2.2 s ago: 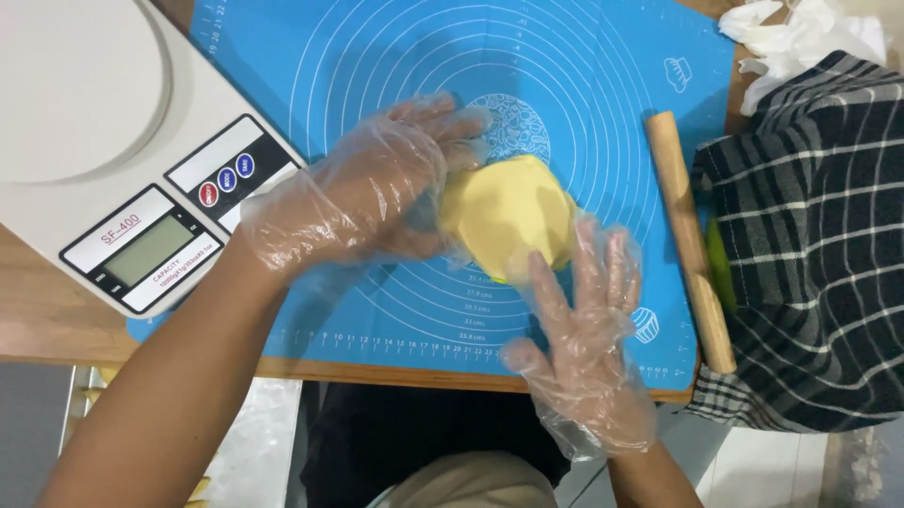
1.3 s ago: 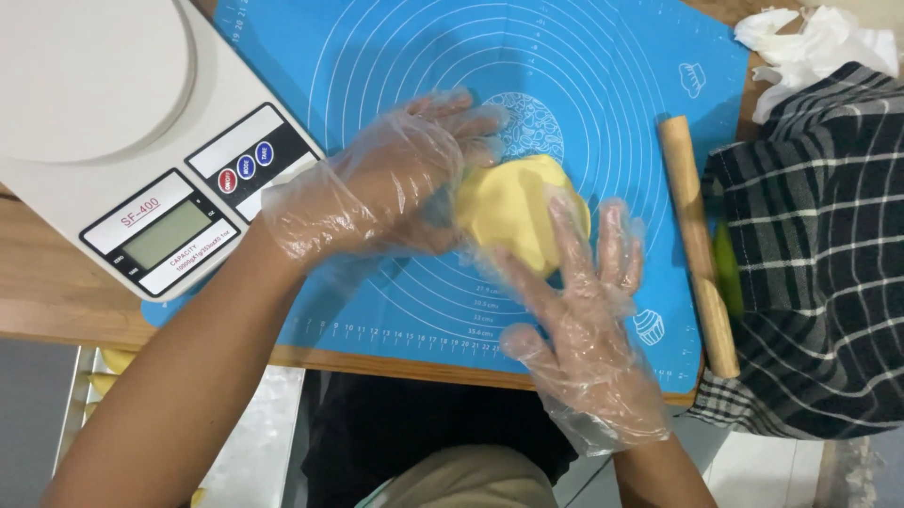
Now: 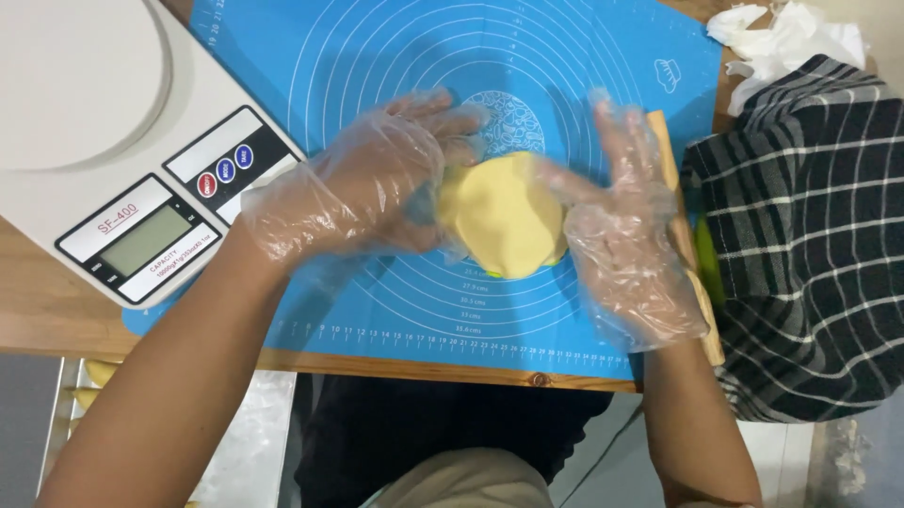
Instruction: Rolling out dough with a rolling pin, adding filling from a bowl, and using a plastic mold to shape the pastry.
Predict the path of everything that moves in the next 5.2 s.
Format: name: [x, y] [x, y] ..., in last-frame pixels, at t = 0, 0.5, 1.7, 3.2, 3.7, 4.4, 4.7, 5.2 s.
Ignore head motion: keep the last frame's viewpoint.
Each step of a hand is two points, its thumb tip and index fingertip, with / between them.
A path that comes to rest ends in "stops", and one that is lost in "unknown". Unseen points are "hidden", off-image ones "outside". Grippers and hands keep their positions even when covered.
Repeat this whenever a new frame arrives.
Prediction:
left hand: [454, 250]/[482, 156] [455, 250]/[476, 157] [497, 259]/[520, 157] [565, 168]/[572, 137] outside outside outside outside
right hand: [572, 207]/[543, 158] [620, 199]/[626, 140] [591, 280]/[627, 204] [676, 387]/[711, 308] [596, 115]/[593, 60] outside [594, 15]/outside outside

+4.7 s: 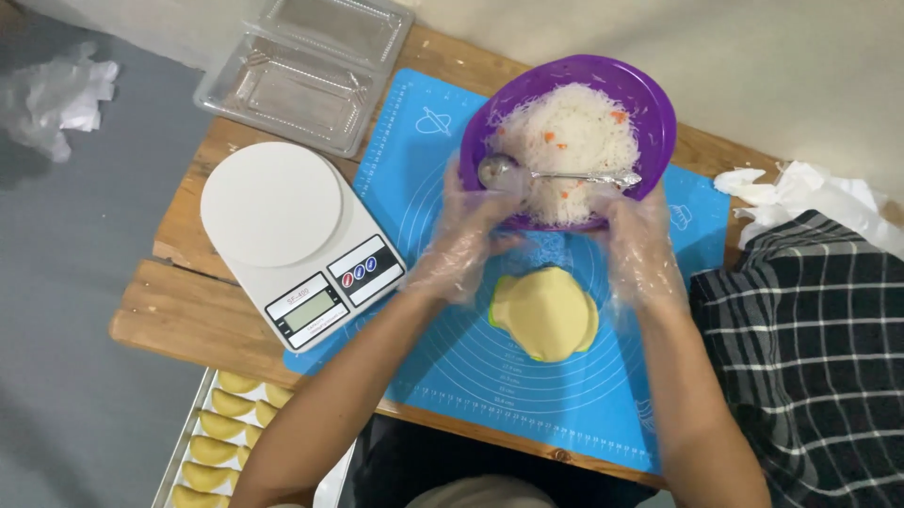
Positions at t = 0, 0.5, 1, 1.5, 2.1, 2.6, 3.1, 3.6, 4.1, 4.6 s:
purple bowl of noodle filling: [568, 144] [550, 172] [543, 167] [530, 155] [533, 161] [532, 160] [532, 162] [531, 163] [538, 165] [540, 170]
metal spoon: [551, 175] [551, 175] [539, 193] [529, 187] [522, 201] [509, 179] [495, 184] [503, 207] [515, 196] [505, 212]
left hand: [525, 183]/[471, 146] [510, 195]/[486, 124] [474, 176]/[468, 136] [466, 172]/[451, 127] [469, 174]/[457, 130] [491, 162]/[465, 122] [486, 171]/[464, 122] [487, 168]/[465, 120] [474, 174]/[458, 129] [484, 165]/[476, 120]
right hand: [586, 196]/[617, 150] [621, 170]/[642, 118] [595, 187]/[578, 163] [594, 162]/[567, 154] [566, 190]/[555, 198] [583, 176]/[586, 195] [524, 182]/[529, 208] [527, 204]/[531, 209] [564, 188]/[561, 221] [542, 212]/[537, 221]

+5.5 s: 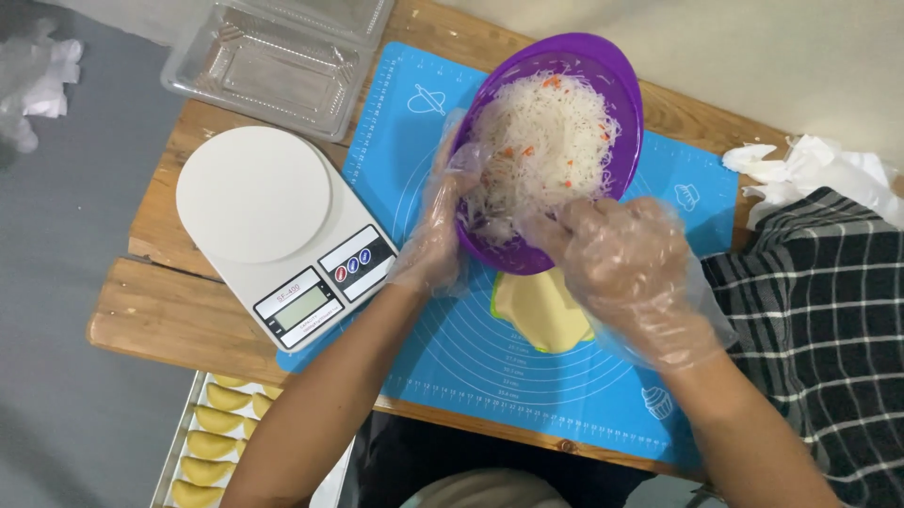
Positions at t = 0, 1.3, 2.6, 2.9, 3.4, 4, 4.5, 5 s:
purple bowl of noodle filling: [548, 152] [550, 147] [547, 153] [549, 150] [540, 152] [552, 169] [560, 179] [552, 171]
metal spoon: [520, 214] [537, 212] [521, 224] [524, 237] [518, 237] [513, 235] [512, 224] [515, 213]
left hand: [480, 152]/[463, 94] [476, 168]/[457, 104] [467, 177]/[453, 111] [464, 166]/[456, 109] [446, 163]/[463, 120] [455, 162]/[457, 121] [479, 176]/[459, 112] [471, 160]/[456, 121]
right hand: [538, 236]/[568, 243] [572, 201]/[556, 206] [610, 228]/[542, 220] [610, 244]/[546, 237] [585, 247]/[539, 244] [570, 237]/[534, 228] [572, 223]/[528, 217] [569, 222]/[526, 209]

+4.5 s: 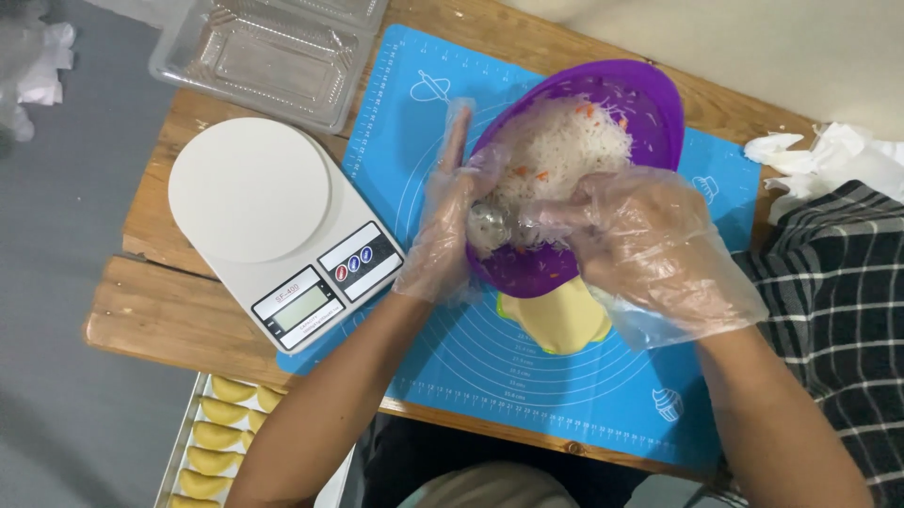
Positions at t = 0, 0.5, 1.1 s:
purple bowl of noodle filling: [572, 175] [563, 166] [549, 143]
metal spoon: [520, 223] [524, 213] [580, 177]
spoonful of white noodle filling: hidden [488, 221] [535, 167]
left hand: [486, 173]/[465, 103] [477, 157]/[461, 113] [462, 165]/[483, 117]
right hand: [584, 222]/[537, 216] [581, 222]/[535, 209] [696, 237]/[631, 190]

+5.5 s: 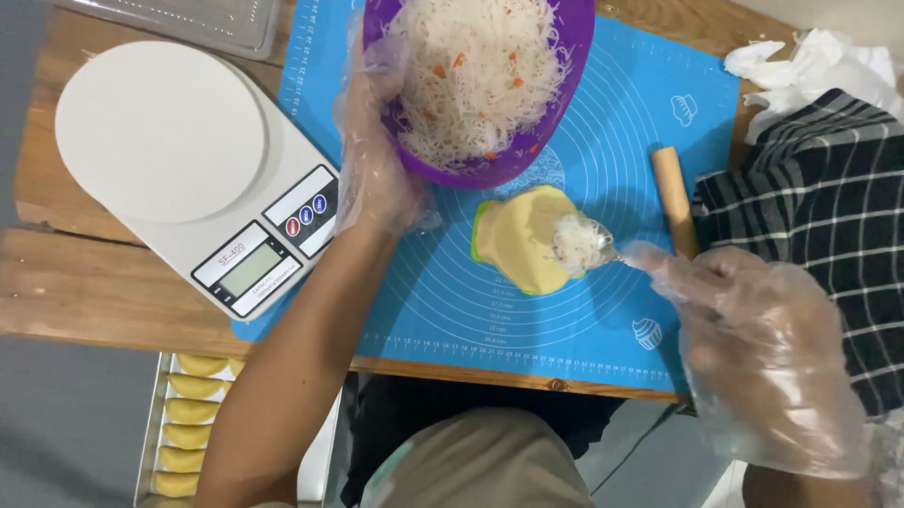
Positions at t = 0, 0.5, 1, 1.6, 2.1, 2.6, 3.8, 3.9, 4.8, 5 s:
purple bowl of noodle filling: [477, 71] [480, 76] [475, 71] [477, 31] [460, 3] outside [474, 47] stops
metal spoon: [613, 254] [594, 243] [581, 250] [493, 98] [506, 72] [506, 72] hidden hidden hidden hidden
spoonful of white noodle filling: [575, 241] [564, 232] [545, 231] stops
left hand: [395, 77]/[385, 2] [400, 81]/[391, 5] [393, 71]/outside [384, 39]/[353, 3] [406, 60]/outside outside [496, 150]/[481, 110] [501, 153]/[486, 111] [510, 164]/[496, 123] [508, 175]/[494, 123]
right hand: [750, 289]/[658, 260] [639, 264]/[691, 295] [689, 312]/[635, 263] [556, 93]/[606, 87] [658, 122]/[620, 112] [573, 237]/[540, 206] [601, 267]/[561, 248] [620, 276]/[575, 249] [617, 283]/[575, 255] [595, 278]/[562, 250]

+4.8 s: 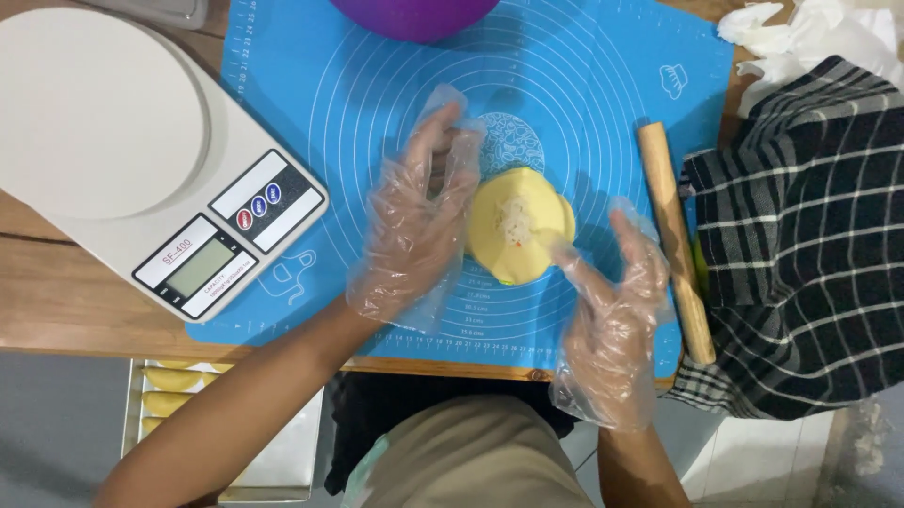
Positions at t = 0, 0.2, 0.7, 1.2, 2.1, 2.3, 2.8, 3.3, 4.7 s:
round yellow dough sheet: [518, 226] [518, 226] [518, 226] [518, 226] [518, 226] [518, 226] [518, 226] [519, 226] [524, 155]
green plastic pastry mold: [516, 229] [516, 229] [516, 229] [516, 229] [516, 229] [516, 229] [516, 229] [516, 229] [518, 158]
spoonful of white noodle filling: [514, 222] [515, 220] [515, 222] [515, 223] [512, 225] [512, 225] [516, 223] [512, 224] [520, 154]
left hand: [475, 146]/[462, 98] [472, 159]/[459, 98] [474, 149]/[464, 103] [475, 151]/[467, 105] [481, 249]/[490, 148] [474, 255]/[492, 151] [470, 246]/[493, 152] [461, 257]/[494, 149] [494, 155]/[505, 105]
right hand: [597, 271]/[551, 244] [573, 266]/[537, 239] [571, 258]/[535, 243] [591, 251]/[538, 237] [590, 244]/[520, 224] [587, 244]/[523, 234] [606, 250]/[589, 218] [585, 252]/[601, 207] [590, 158]/[601, 111]

